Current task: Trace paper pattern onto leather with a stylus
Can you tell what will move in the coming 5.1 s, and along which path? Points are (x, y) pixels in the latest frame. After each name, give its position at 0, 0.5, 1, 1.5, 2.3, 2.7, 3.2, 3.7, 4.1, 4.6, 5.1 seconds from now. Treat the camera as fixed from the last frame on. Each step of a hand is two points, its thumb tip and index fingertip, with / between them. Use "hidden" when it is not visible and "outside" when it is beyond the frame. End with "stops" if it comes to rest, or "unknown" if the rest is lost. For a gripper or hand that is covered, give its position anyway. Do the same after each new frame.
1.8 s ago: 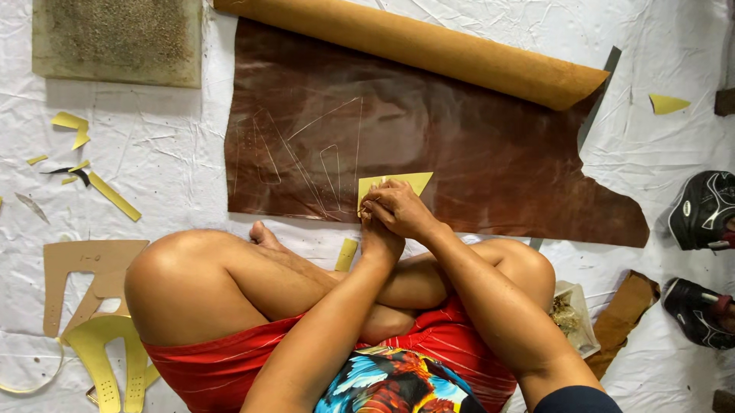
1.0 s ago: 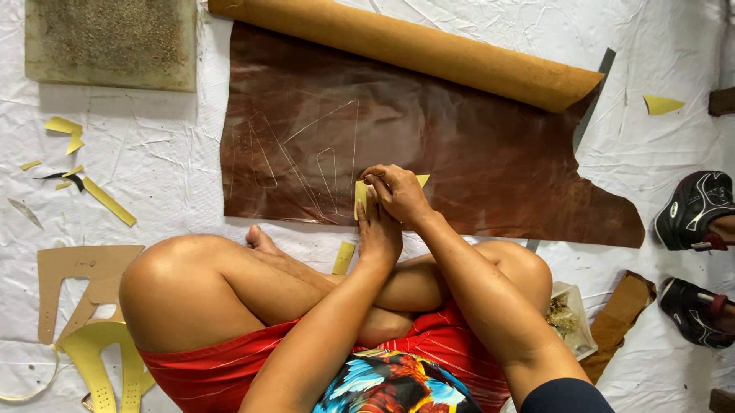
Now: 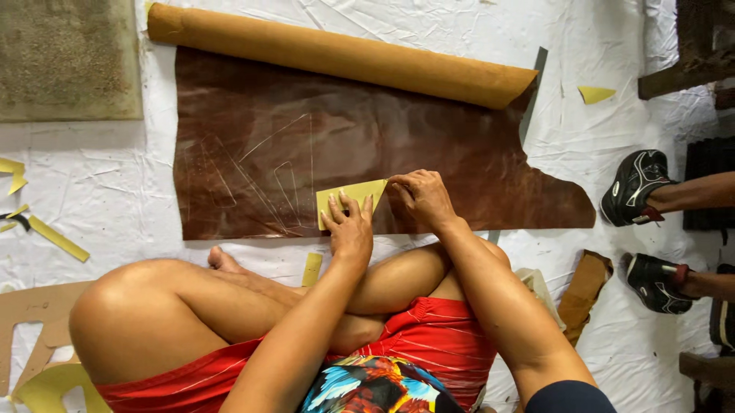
thin metal stylus: (392, 181) (393, 182) (373, 214) (372, 212) (326, 223) (325, 223) (326, 226) (331, 224) (335, 220) (339, 218) (340, 211)
left hand: (359, 221)/(369, 198) (360, 209)/(369, 197) (354, 208)/(368, 197) (344, 205)/(361, 196) (331, 199)/(357, 196) (328, 201)/(358, 196) (323, 216)/(356, 197) (324, 218)/(356, 196) (322, 222)/(355, 196) stops
right hand: (393, 187)/(390, 182) (394, 186)/(391, 183) (372, 221)/(373, 217) (373, 215)/(373, 213) (327, 225)/(332, 230) (327, 228)/(327, 230) (331, 233)/(333, 237) (334, 227)/(335, 231) (335, 228)/(338, 232) (338, 224)/(340, 226) (339, 216)/(341, 217)

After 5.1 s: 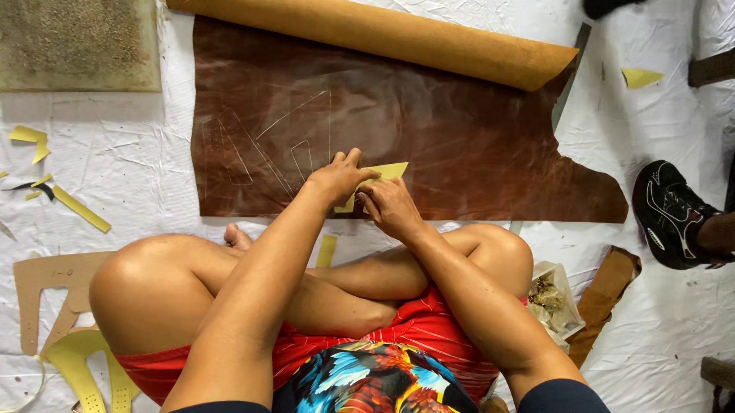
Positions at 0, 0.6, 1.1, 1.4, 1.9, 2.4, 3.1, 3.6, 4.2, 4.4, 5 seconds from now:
thin metal stylus: (359, 190) (366, 187) (373, 192) (363, 191) (370, 198) (369, 202) (371, 200) (372, 201) (371, 203) (370, 203) (370, 210)
left hand: (337, 201)/(373, 177) (335, 198)/(372, 178) (342, 189)/(373, 179) (347, 184)/(374, 179) (350, 182)/(373, 181) (368, 194)/(376, 178) (373, 198)/(373, 177) stops
right hand: (358, 195)/(360, 197) (366, 189)/(366, 188) (373, 192)/(374, 194) (365, 195)/(363, 193) (373, 201)/(371, 200) (373, 206)/(370, 204) (377, 205)/(373, 203) (378, 208)/(374, 205) (376, 211)/(372, 206) (377, 212)/(373, 208) (377, 216)/(374, 215)

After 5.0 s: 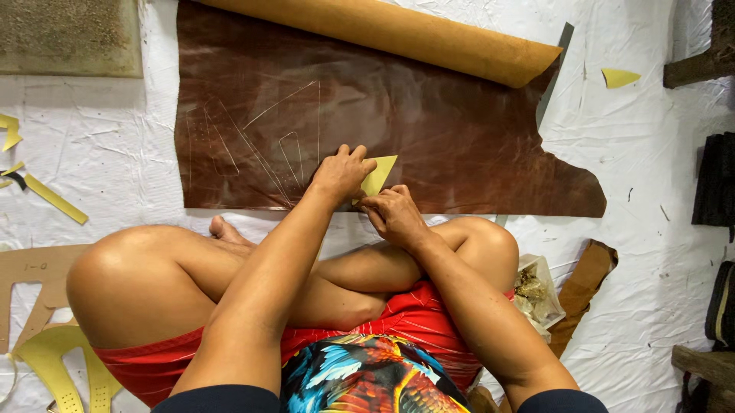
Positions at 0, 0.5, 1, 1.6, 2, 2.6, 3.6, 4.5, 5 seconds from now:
thin metal stylus: (359, 203) (367, 201) (368, 202) (377, 195) (374, 197) (372, 200) (393, 161) (411, 140) (401, 141)
left hand: (362, 196)/(369, 168) (363, 197)/(371, 169) (363, 201)/(372, 168) (362, 201)/(373, 168) (362, 200)/(374, 167) (363, 201)/(372, 168) (363, 202)/(373, 168) (363, 202)/(373, 165) (361, 197)/(363, 148)
right hand: (367, 209)/(364, 208) (372, 207)/(372, 206) (373, 207)/(371, 205) (377, 199)/(377, 199) (375, 203)/(378, 205) (375, 205)/(377, 206) (392, 164)/(392, 163) (410, 139)/(409, 144) (389, 161)/(398, 152)

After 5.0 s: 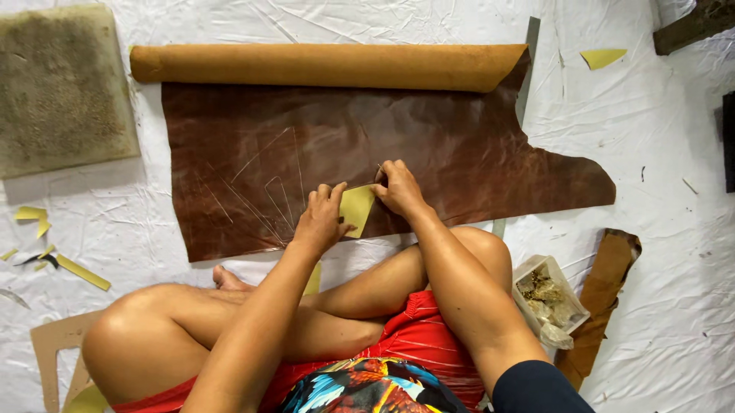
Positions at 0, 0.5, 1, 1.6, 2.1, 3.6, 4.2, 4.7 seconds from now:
yellow notched paper pattern: (347, 206) (324, 165) (338, 163) (338, 169) (340, 170) (341, 158) (339, 152) (336, 154)
thin metal stylus: (380, 169) (379, 151) (370, 149) (375, 148) (379, 148) hidden hidden hidden
left hand: (350, 228)/(342, 183) (311, 174)/(312, 180) (341, 233)/(320, 185) (348, 231)/(318, 185) (346, 230)/(319, 183) (339, 175)/(340, 154) (335, 174)/(340, 152) (315, 165)/(328, 140)
right hand: (372, 189)/(379, 180) (380, 145)/(372, 147) (365, 159)/(363, 154) (368, 161)/(372, 156) (370, 163)/(375, 158) (366, 151)/(358, 129) (367, 170)/(357, 155) (356, 170)/(350, 147)

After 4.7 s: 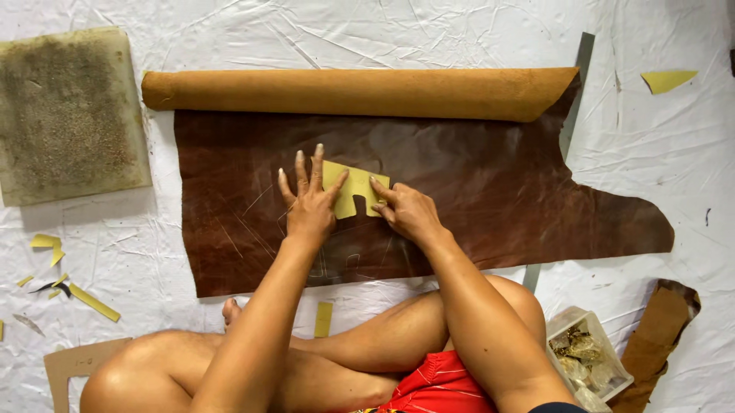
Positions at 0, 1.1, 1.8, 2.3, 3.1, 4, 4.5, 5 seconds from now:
yellow notched paper pattern: (355, 187) (345, 186) (362, 211) (359, 205) stops
left hand: (332, 199)/(347, 173) (337, 196)/(326, 164) (348, 208)/(352, 200) (367, 257)/(344, 217) (368, 261)/(334, 222) (391, 251)/(368, 211) stops
right hand: (376, 207)/(370, 181) (377, 205)/(369, 175) (375, 194)/(377, 176) (389, 203)/(393, 198) (393, 204)/(400, 200) stops

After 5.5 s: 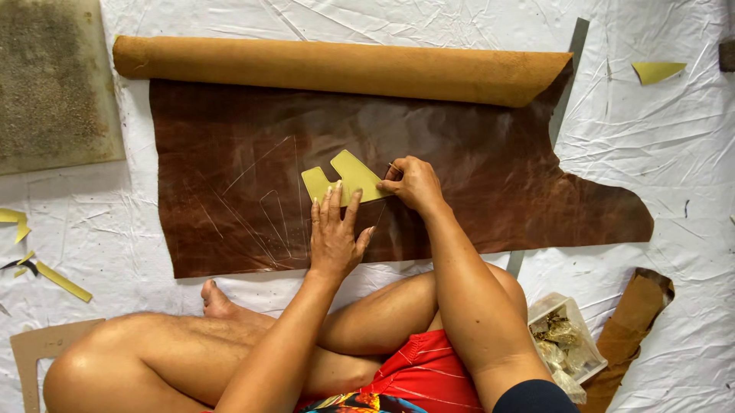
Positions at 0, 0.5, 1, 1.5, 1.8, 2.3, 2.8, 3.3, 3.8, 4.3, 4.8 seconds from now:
yellow notched paper pattern: (343, 184) (340, 185) (337, 185) (321, 189) stops
thin metal stylus: (394, 168) (393, 166) (363, 182) (326, 174) (304, 182) (306, 205) (307, 206) (297, 181) (295, 171) stops
left hand: (373, 230)/(357, 190) (384, 232)/(361, 190) (389, 231)/(362, 194) (389, 232)/(362, 191) (384, 232)/(357, 198) (376, 231)/(356, 198) (371, 230)/(352, 200) (379, 231)/(356, 200) (379, 232)/(354, 200) (376, 231)/(350, 197) (374, 230)/(349, 197)
right hand: (380, 186)/(389, 182) (379, 187)/(388, 180) (362, 189)/(345, 167) (332, 167)/(325, 172) (314, 183)/(308, 181) (311, 199)/(308, 202) (310, 202)/(309, 204) (301, 175)/(301, 178) (299, 166)/(297, 168) stops

